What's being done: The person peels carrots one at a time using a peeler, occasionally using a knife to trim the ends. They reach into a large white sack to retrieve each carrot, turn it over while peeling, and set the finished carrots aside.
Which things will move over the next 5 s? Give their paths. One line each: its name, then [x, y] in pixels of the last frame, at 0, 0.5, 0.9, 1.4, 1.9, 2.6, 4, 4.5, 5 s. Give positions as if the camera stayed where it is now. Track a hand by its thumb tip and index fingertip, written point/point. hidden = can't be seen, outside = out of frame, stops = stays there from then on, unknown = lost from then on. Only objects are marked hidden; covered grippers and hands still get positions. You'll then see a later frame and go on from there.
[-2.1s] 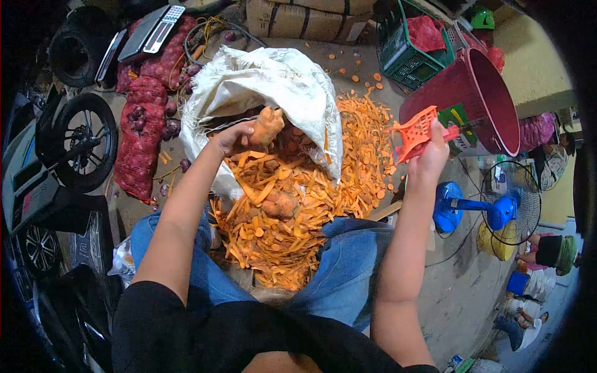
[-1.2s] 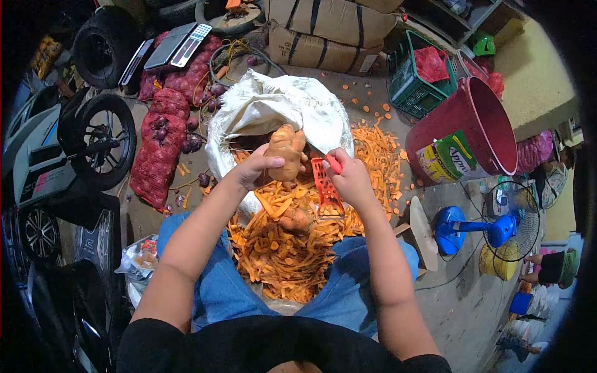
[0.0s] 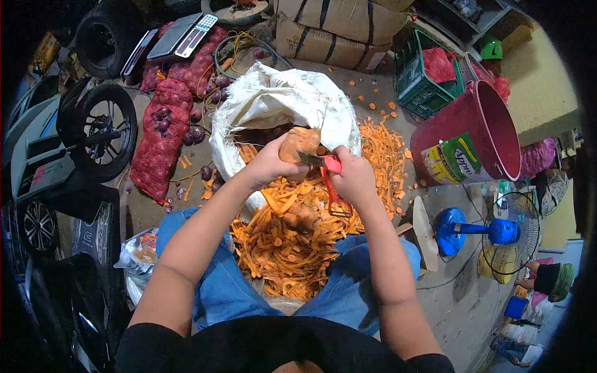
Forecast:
thick knobby carrot: [298, 148] [306, 158] [305, 158] [297, 154] [304, 163] [299, 150] [304, 152] [305, 151] [301, 145]
orange plastic peeler: [334, 193] [338, 196] [333, 192] [345, 183] [361, 155] [333, 193] [334, 187] stops
red-handled knife: [322, 161] [330, 168] [334, 165] [356, 150] [385, 135] [318, 166] [328, 161] [329, 167] [326, 159]
left hand: [306, 171]/[310, 142] [311, 185]/[311, 145] [314, 181]/[308, 140] [307, 166]/[307, 143] [304, 155]/[315, 152] [310, 171]/[295, 140] [305, 160]/[313, 142] [312, 172]/[312, 140] [311, 166]/[300, 137]
right hand: [334, 168]/[337, 158] [335, 170]/[333, 160] [334, 169]/[330, 156] [344, 153]/[345, 152] [374, 128]/[375, 132] [330, 174]/[327, 164] [335, 170]/[331, 159] [336, 171]/[334, 159] [336, 168]/[337, 160]

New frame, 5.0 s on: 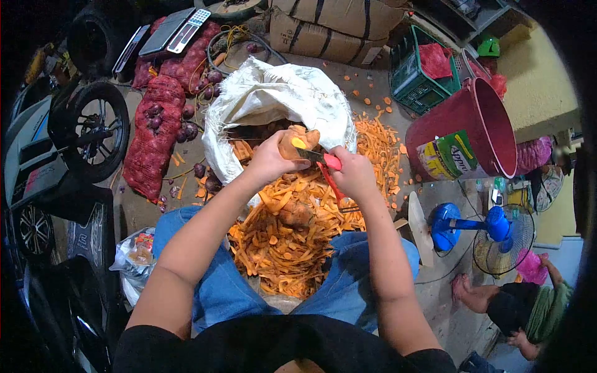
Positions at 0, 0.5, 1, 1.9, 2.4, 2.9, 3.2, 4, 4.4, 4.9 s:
thick knobby carrot: [297, 144] [300, 148] [296, 148] [301, 147] [304, 165] [312, 170] [318, 175] [312, 161] [313, 157] [322, 165]
orange plastic peeler: [335, 186] [331, 190] [332, 186] [333, 190] [356, 150] [328, 156] [335, 156] [370, 146] [358, 159] [357, 177]
red-handled knife: [322, 158] [317, 159] [322, 155] [316, 163] [393, 132] [364, 133] [367, 137] [408, 133] [388, 128] [375, 132]
left hand: [307, 165]/[295, 135] [310, 165]/[300, 141] [308, 161]/[304, 141] [310, 170]/[301, 132] [297, 137]/[320, 158] [308, 143]/[327, 155] [315, 149]/[331, 164] [325, 182]/[320, 150] [304, 167]/[319, 132] [304, 170]/[304, 176]
right hand: [332, 166]/[334, 158] [329, 169]/[332, 163] [333, 167]/[335, 159] [329, 170]/[331, 160] [379, 127]/[370, 128] [349, 126]/[343, 134] [365, 129]/[360, 135] [394, 125]/[383, 129] [368, 128]/[357, 131] [367, 142]/[354, 153]

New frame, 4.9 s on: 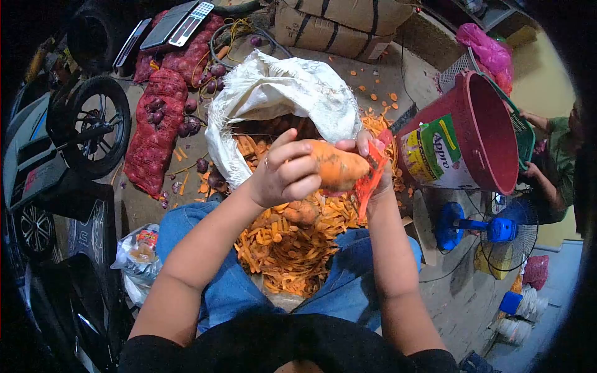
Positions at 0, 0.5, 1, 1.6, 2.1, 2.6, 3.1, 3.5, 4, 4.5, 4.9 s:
thick knobby carrot: [334, 166] [317, 147] [321, 156] [319, 169] [335, 201] [320, 172] [319, 177] [328, 188] [328, 195] [323, 180] [317, 172]
orange plastic peeler: [370, 179] [363, 165] [360, 152] [339, 151] [395, 136] [333, 157] [346, 150] [385, 141] [372, 140] [346, 147] [335, 156]
red-handled knife: [390, 132] [397, 121] [397, 119] [385, 126] [431, 134] [373, 133] [389, 131] [423, 135] [409, 133] [382, 134] [377, 133]
left hand: [314, 170]/[316, 177] [326, 161]/[320, 137] [321, 148]/[330, 150] [310, 142]/[333, 156] [334, 170]/[345, 189] [317, 147]/[337, 159] [318, 149]/[337, 161] [329, 158]/[342, 176] [331, 164]/[341, 179] [324, 152]/[337, 166] [316, 142]/[336, 157]
right hand: [381, 142]/[368, 153] [377, 125]/[367, 134] [377, 119]/[370, 130] [364, 122]/[359, 133] [413, 124]/[406, 129] [360, 128]/[354, 132] [374, 125]/[365, 131] [402, 126]/[393, 131] [394, 125]/[385, 128] [372, 128]/[368, 133] [364, 127]/[357, 135]

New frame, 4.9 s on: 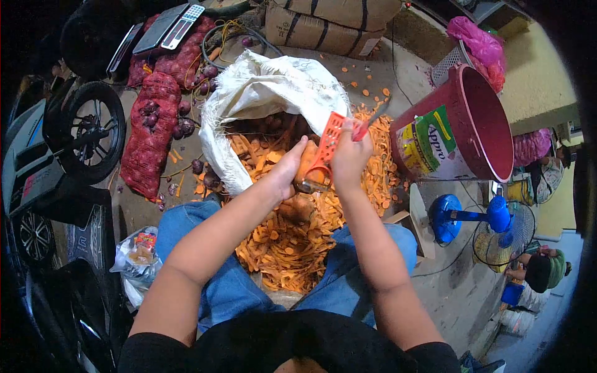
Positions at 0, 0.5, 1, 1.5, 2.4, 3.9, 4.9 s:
thick knobby carrot: [309, 166] [313, 171] [316, 176] [322, 184] [309, 169] [322, 186] [311, 173]
orange plastic peeler: [326, 149] [345, 139] [369, 132] [370, 132] [322, 151] [380, 131] [323, 153]
red-handled knife: [367, 125] [387, 122] [408, 125] [405, 126] [362, 128] [419, 127] [361, 127]
left hand: [307, 136]/[327, 150] [313, 141]/[331, 157] [318, 148]/[334, 166] [322, 152]/[336, 171] [308, 142]/[327, 151] [324, 161]/[335, 171] [309, 142]/[324, 154]
right hand: [354, 119]/[347, 127] [370, 116]/[363, 121] [386, 118]/[378, 129] [387, 119]/[378, 125] [349, 122]/[344, 128] [395, 119]/[388, 126] [346, 124]/[343, 128]

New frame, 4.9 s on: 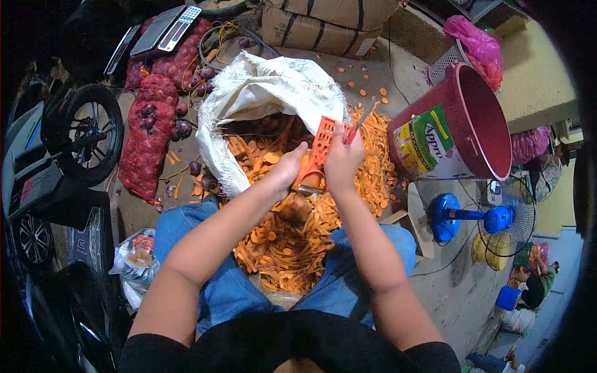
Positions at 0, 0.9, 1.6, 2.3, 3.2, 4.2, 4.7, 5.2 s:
thick knobby carrot: [307, 173] [306, 176] [293, 144] [294, 146] [300, 159] [298, 154] [297, 160] [307, 151]
orange plastic peeler: [319, 153] [326, 149] [339, 151] [318, 185] [321, 186] [348, 146] [351, 139] [332, 148]
red-handled knife: [356, 127] [360, 127] [354, 121] [308, 155] [316, 161] [379, 112] [389, 111] [354, 120]
left hand: [304, 143]/[320, 154] [307, 152]/[321, 168] [306, 153]/[299, 130] [303, 169]/[296, 140] [303, 181]/[298, 154] [310, 174]/[305, 141] [296, 142]/[310, 150] [316, 172]/[313, 134]
right hand: [342, 123]/[338, 128] [351, 123]/[347, 130] [345, 124]/[346, 127] [321, 167]/[323, 161] [317, 168]/[318, 159] [359, 117]/[355, 123] [366, 112]/[358, 120] [341, 121]/[336, 126]

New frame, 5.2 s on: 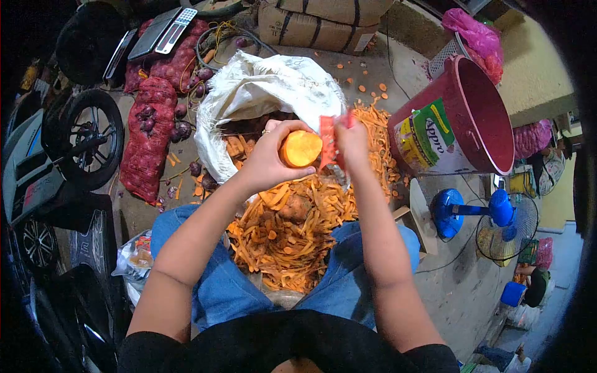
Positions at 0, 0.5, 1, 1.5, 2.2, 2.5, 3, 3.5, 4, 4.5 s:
thick knobby carrot: [300, 149] [302, 150] [293, 146] [286, 132] [295, 142] [316, 189] [305, 174] [341, 206] [436, 196] [482, 141]
orange plastic peeler: [328, 145] [314, 134] [322, 153] [312, 177] [313, 177] [332, 175] [361, 172] [441, 174] [453, 179] [461, 184]
red-handled knife: [350, 116] [336, 123] [324, 123] [304, 144] [314, 147] [324, 147] [371, 138] [475, 182] [467, 194] [472, 206]
left hand: [310, 170]/[306, 131] [306, 169]/[299, 129] [296, 165]/[289, 137] [295, 150]/[281, 123] [296, 157]/[286, 126] [319, 207]/[319, 162] [306, 193]/[307, 160] [321, 218]/[329, 200] [419, 214]/[433, 191] [469, 143]/[481, 134]
right hand: [336, 117]/[332, 122] [322, 123]/[319, 128] [328, 136]/[330, 129] [316, 158]/[318, 151] [319, 156]/[320, 152] [319, 159]/[326, 160] [361, 152]/[357, 150] [461, 166]/[453, 158] [468, 179]/[463, 171] [474, 191]/[469, 180]

